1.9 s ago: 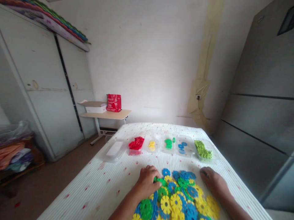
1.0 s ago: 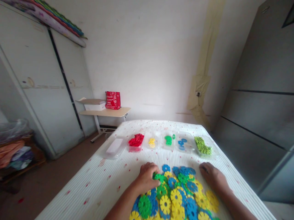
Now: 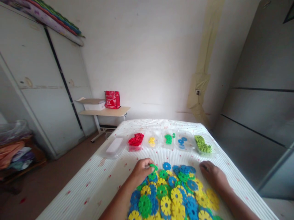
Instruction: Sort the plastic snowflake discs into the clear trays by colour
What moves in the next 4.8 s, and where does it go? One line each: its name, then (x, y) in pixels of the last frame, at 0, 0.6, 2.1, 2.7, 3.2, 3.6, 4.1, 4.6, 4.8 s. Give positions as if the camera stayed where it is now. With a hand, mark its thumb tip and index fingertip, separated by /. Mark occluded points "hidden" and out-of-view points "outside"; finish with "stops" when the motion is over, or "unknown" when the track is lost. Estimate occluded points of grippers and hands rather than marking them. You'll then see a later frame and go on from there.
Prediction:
small bunch of green snowflake discs: (153, 167) (149, 172) (163, 173) (162, 175) (161, 166) (163, 147) (168, 140) hidden hidden
left hand: (153, 169)/(154, 169) (146, 178)/(153, 169) (161, 174)/(167, 170) (164, 181)/(165, 171) (159, 169)/(162, 166) (164, 145)/(163, 142) (156, 157)/(157, 152) unknown
right hand: (202, 167)/(201, 169) (202, 167)/(200, 169) (202, 167)/(201, 170) (202, 167)/(200, 169) (202, 166)/(201, 170) (202, 166)/(201, 169) (202, 166)/(200, 169) (213, 208)/(204, 175) outside/(196, 193)

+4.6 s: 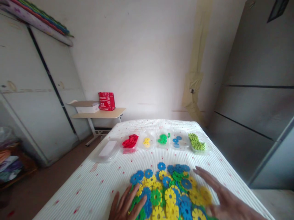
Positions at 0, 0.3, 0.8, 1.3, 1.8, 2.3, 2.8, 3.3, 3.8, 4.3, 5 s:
pile of mixed-colour snowflake discs: (167, 194) (167, 196) (159, 188) stops
small bunch of yellow snowflake discs: hidden hidden hidden hidden (178, 168) (178, 167) (188, 164) (192, 171) (194, 170) (191, 174) (188, 184)
right hand: (206, 206)/(197, 174) outside/(190, 192) (168, 192)/(163, 172) (182, 168)/(177, 167) (183, 172)/(178, 169) (180, 169)/(176, 163) (186, 166)/(184, 164) (195, 174)/(190, 171) (196, 169)/(193, 167) (195, 175)/(187, 165) (189, 189)/(181, 182)

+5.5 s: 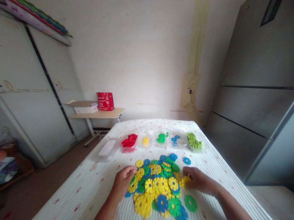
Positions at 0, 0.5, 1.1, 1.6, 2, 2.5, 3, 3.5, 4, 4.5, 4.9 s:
small bunch of yellow snowflake discs: (186, 180) (173, 171) (153, 144) (147, 139) hidden hidden hidden hidden hidden hidden hidden
few green snowflake discs: hidden hidden hidden hidden (175, 167) (175, 167) (179, 167) (169, 160) (171, 160) (171, 159) (180, 163)
left hand: (135, 170)/(137, 170) (158, 175)/(161, 172) (151, 146)/(153, 147) (138, 151)/(141, 150) (135, 163)/(138, 161) (139, 164)/(142, 164) (136, 162)/(138, 162) stops
right hand: (190, 184)/(186, 181) (174, 172)/(173, 173) (175, 168)/(174, 168) (183, 162)/(180, 163) (185, 164)/(181, 159) (180, 165)/(177, 165) (179, 170)/(176, 165) (173, 163)/(168, 158) (182, 160)/(179, 160) (175, 162)/(169, 155) (182, 164)/(178, 163)

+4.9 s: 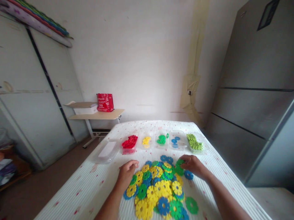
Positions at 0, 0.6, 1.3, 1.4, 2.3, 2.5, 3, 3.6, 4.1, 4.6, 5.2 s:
few green snowflake discs: (181, 164) (182, 170) (161, 141) (161, 141) hidden hidden hidden hidden hidden hidden hidden
blue snowflake disc: (187, 165) (187, 165) (187, 165) (187, 165) (189, 166) (189, 166) (190, 174) (184, 144) (179, 142) hidden hidden
blue snowflake disc: (188, 175) (188, 175) (188, 175) (188, 175) (188, 175) (188, 175) (192, 177) (185, 144) (180, 143) hidden hidden
few yellow snowflake discs: (145, 168) (145, 168) (145, 168) (145, 168) (145, 168) (145, 168) (145, 168) (145, 168) (145, 168) (139, 174) (142, 166)
left hand: (137, 164)/(139, 164) (137, 164)/(139, 164) (137, 164)/(139, 163) (137, 164)/(139, 163) (137, 164)/(139, 164) (137, 164)/(139, 164) (137, 164)/(138, 164) (137, 164)/(139, 164) (138, 165)/(139, 164) (138, 180)/(141, 171) (143, 170)/(144, 163)
right hand: (183, 166)/(178, 164) (185, 173)/(180, 170) (168, 139)/(167, 136) (172, 142)/(170, 141) (192, 168)/(189, 165) (193, 168)/(190, 165) (195, 177)/(189, 171) (186, 148)/(185, 146) (187, 161)/(185, 164) (185, 162)/(184, 165) (185, 162)/(184, 165)

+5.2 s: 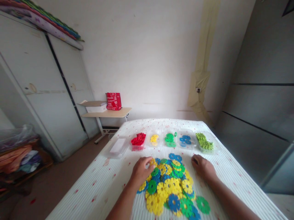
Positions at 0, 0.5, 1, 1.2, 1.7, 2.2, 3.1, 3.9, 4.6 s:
few yellow snowflake discs: (151, 163) (152, 166) (153, 134) (156, 137) hidden hidden hidden hidden hidden
pair of blue snowflake discs: (175, 157) (175, 157) (175, 157) (175, 157) (175, 157) (177, 155) (184, 137) (186, 140) hidden
yellow snowflake disc: (176, 163) (176, 163) (176, 163) (176, 163) (176, 163) (176, 163) (176, 163) (189, 167) hidden
left hand: (152, 167)/(153, 159) (152, 169)/(153, 160) (153, 137)/(154, 133) (152, 143)/(155, 141) (141, 161)/(143, 161) stops
right hand: (194, 161)/(194, 164) (194, 160)/(193, 164) (194, 160)/(193, 163) (194, 160)/(193, 164) (179, 157)/(178, 155) (181, 154)/(179, 152) (184, 138)/(184, 134) (190, 171)/(184, 169) (181, 164)/(177, 162)

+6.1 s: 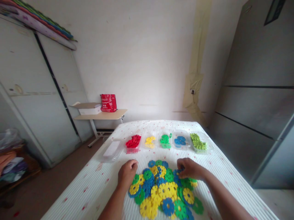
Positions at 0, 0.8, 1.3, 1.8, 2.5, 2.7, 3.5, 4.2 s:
yellow snowflake disc: hidden (196, 172) (195, 171) (199, 171) (201, 172) stops
blue snowflake disc: (179, 171) (181, 140) hidden hidden hidden hidden hidden hidden
left hand: (135, 164)/(138, 164) (135, 164)/(138, 163) (135, 164)/(138, 164) (135, 164)/(137, 163) (151, 171)/(155, 166) (157, 177)/(161, 165) (149, 163)/(149, 162) (149, 168)/(150, 166)
right hand: (182, 177)/(181, 173) (188, 152)/(188, 154) (198, 174)/(191, 169) (204, 177)/(196, 172) (187, 166)/(183, 166) (182, 169)/(178, 171) (181, 170)/(179, 174) (181, 169)/(179, 173)

